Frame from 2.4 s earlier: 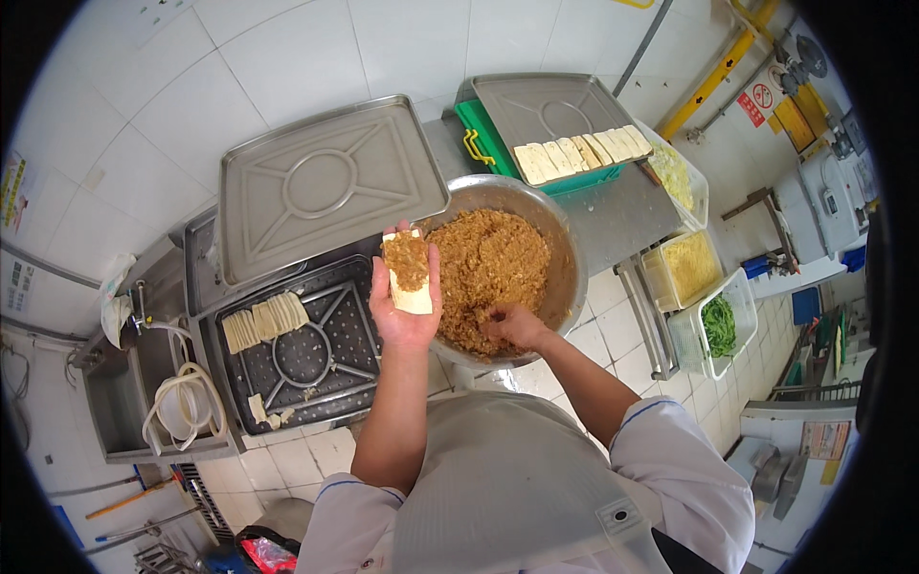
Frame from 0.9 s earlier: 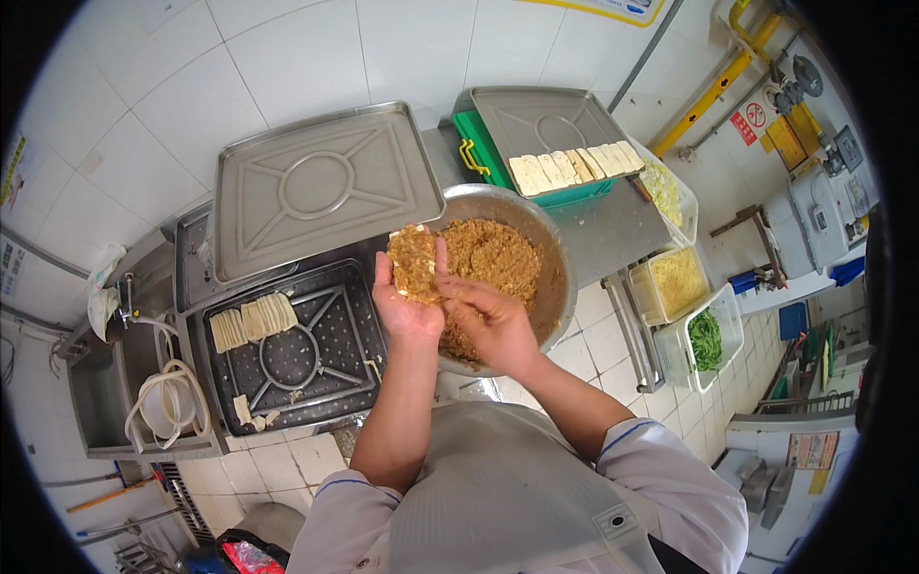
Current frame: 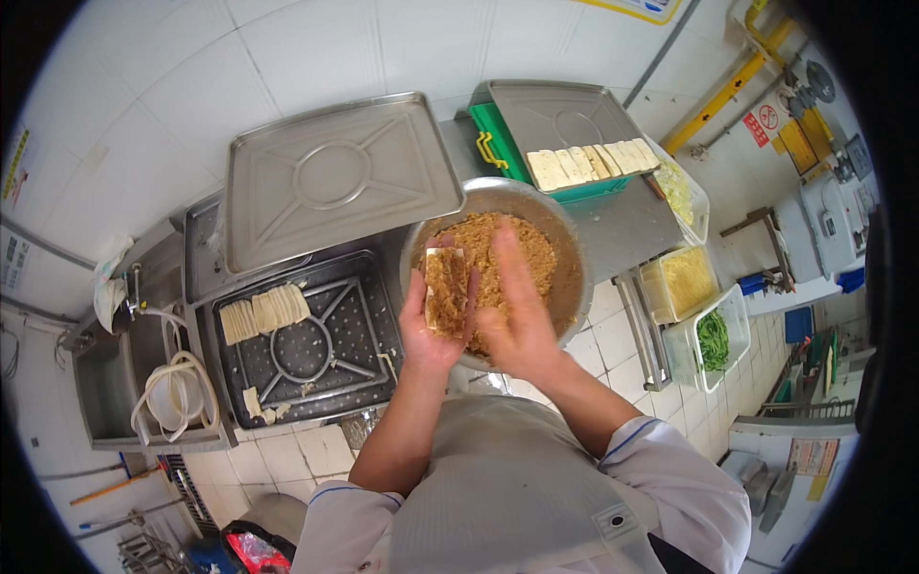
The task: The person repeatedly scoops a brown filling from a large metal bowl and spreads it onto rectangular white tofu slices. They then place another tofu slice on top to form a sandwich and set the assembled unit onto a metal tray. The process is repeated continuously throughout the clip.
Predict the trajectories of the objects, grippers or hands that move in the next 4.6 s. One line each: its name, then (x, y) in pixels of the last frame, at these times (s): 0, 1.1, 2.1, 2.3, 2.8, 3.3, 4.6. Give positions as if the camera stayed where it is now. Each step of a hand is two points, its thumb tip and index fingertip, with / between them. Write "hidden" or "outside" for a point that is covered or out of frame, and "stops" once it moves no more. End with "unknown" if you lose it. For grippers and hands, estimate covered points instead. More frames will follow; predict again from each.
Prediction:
white tofu slice: (445, 290) (184, 425) (169, 406) (168, 397) (187, 350) (193, 332) (588, 272)
white tofu slice: hidden hidden (232, 315) (232, 314) (211, 330) (191, 329) (587, 269)
left hand: (413, 272)/(434, 242) (180, 422)/(184, 399) (172, 403)/(177, 382) (173, 393)/(176, 373) (191, 340)/(200, 321) (200, 317)/(213, 295) (553, 248)/(576, 233)
right hand: (481, 313)/(499, 242) (256, 325)/(262, 313) (255, 317)/(259, 307) (253, 314)/(257, 306) (230, 323)/(238, 316) (204, 312)/(217, 303) (584, 272)/(597, 264)

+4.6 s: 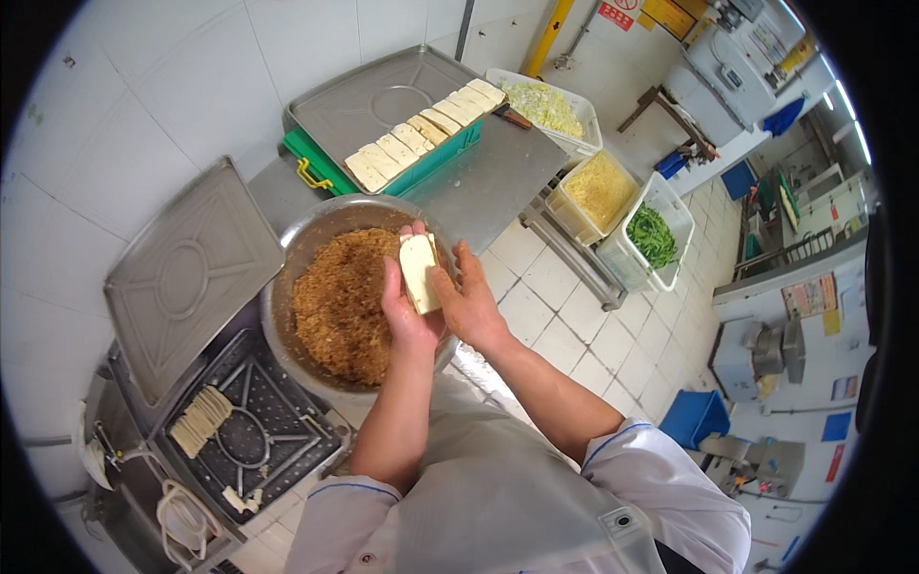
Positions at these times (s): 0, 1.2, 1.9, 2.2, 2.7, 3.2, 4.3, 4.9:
white tofu slice: (424, 274) (353, 132) (336, 146) stops
white tofu slice: (419, 273) (349, 126) (333, 144) stops
left hand: (384, 260)/(409, 229) (320, 149)/(342, 133) (317, 177)/(340, 181) (312, 199)/(333, 199) (300, 283)/(317, 266) (375, 364)/(340, 368) (218, 510)/(226, 499) (176, 439)/(197, 425)
right hand: (432, 269)/(453, 245) (344, 134)/(340, 142) (329, 150)/(322, 143) (347, 156)/(346, 146) (340, 142)/(336, 135) (363, 297)/(349, 280) (210, 455)/(207, 443) (206, 443)/(209, 428)

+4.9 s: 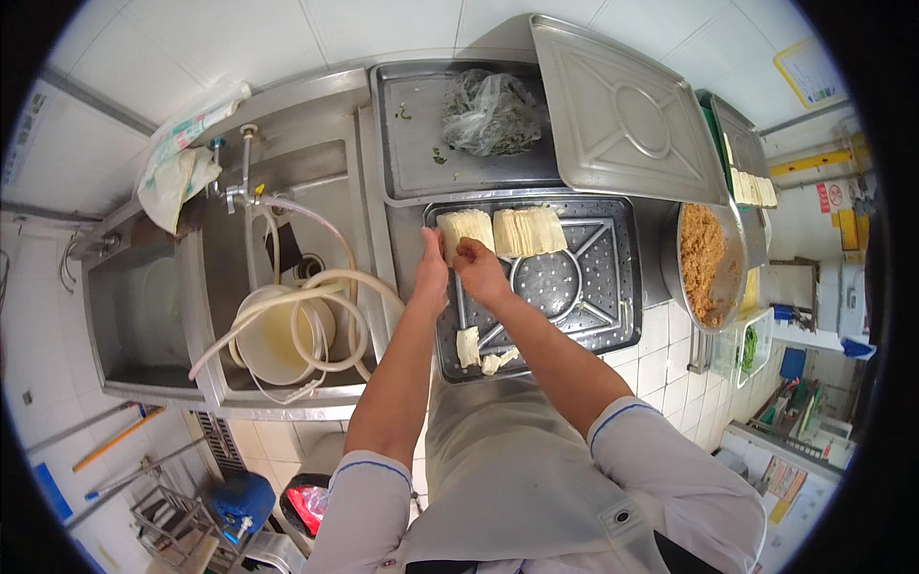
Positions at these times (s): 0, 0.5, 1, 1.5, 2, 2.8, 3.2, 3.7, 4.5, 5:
white tofu slice: (444, 238) (443, 233) (437, 229) (456, 243) (565, 251) (708, 301) (710, 279) (753, 277) (764, 275) (767, 268)
left hand: (422, 229)/(439, 229) (416, 224)/(439, 225) (402, 224)/(435, 227) (431, 240)/(440, 226) (504, 229)/(547, 215) (703, 271)/(706, 281) (705, 258)/(710, 257) (747, 255)/(749, 249) (752, 249)/(764, 250) (745, 237)/(772, 247)
right hand: (454, 258)/(459, 243) (447, 252)/(455, 243) (431, 258)/(433, 242) (487, 218)/(444, 222) (582, 259)/(572, 239) (679, 306)/(677, 303) (745, 274)/(733, 277) (755, 307)/(766, 279) (756, 307)/(779, 270) (747, 323)/(770, 283)

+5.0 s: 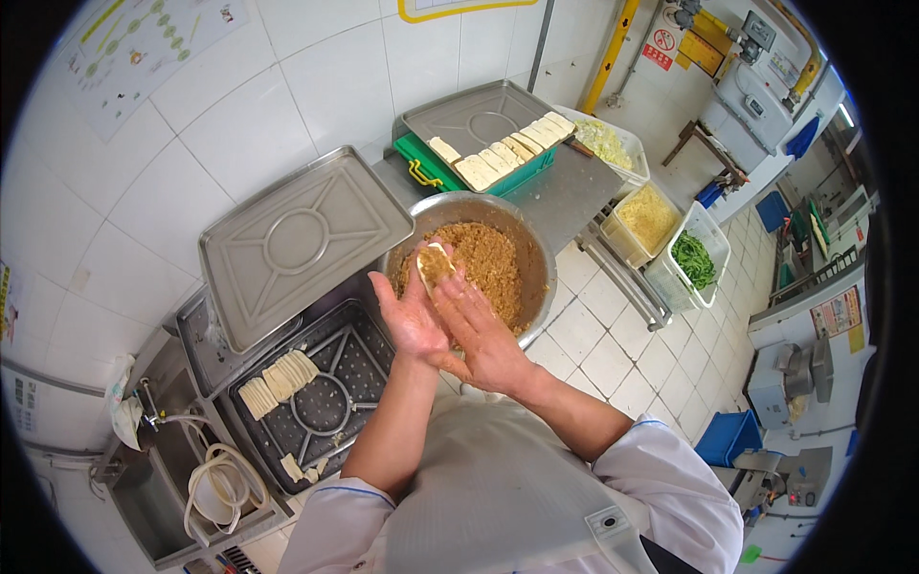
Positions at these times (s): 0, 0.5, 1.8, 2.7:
white tofu slice: (437, 271) (434, 288) (430, 274) (295, 445)
left hand: (370, 278)/(431, 244) (385, 272)/(434, 256) (388, 263)/(430, 245) (265, 451)/(279, 425)
right hand: (428, 358)/(437, 291) (490, 332)/(494, 328) (465, 303)/(454, 278) (350, 388)/(348, 374)

